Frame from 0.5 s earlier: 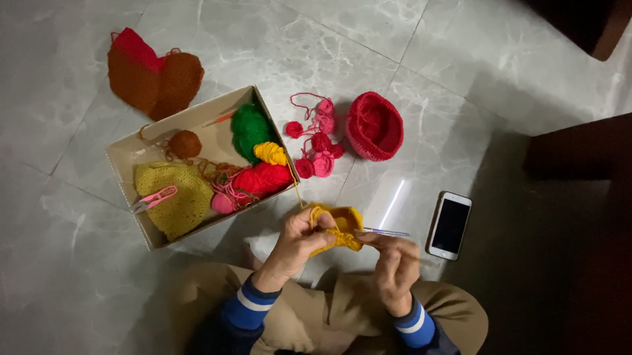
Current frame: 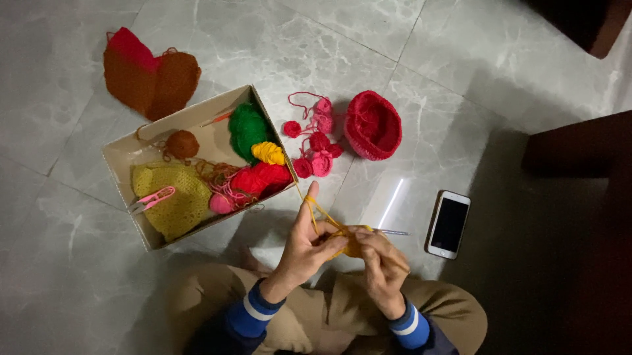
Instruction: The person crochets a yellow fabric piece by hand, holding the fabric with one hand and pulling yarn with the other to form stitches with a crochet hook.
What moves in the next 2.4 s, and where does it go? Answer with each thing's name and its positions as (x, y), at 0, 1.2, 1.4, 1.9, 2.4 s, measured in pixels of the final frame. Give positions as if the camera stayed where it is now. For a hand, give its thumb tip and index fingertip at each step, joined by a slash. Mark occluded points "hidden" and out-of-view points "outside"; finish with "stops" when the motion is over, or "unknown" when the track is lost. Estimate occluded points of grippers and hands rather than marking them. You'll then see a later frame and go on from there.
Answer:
left hand: (343, 243)/(316, 183) (344, 246)/(331, 196) (342, 248)/(322, 193) (334, 239)/(332, 197) (329, 242)/(336, 218)
right hand: (362, 248)/(357, 238) (366, 246)/(360, 243) (348, 248)/(346, 235) (379, 248)/(372, 244) (387, 241)/(381, 240)

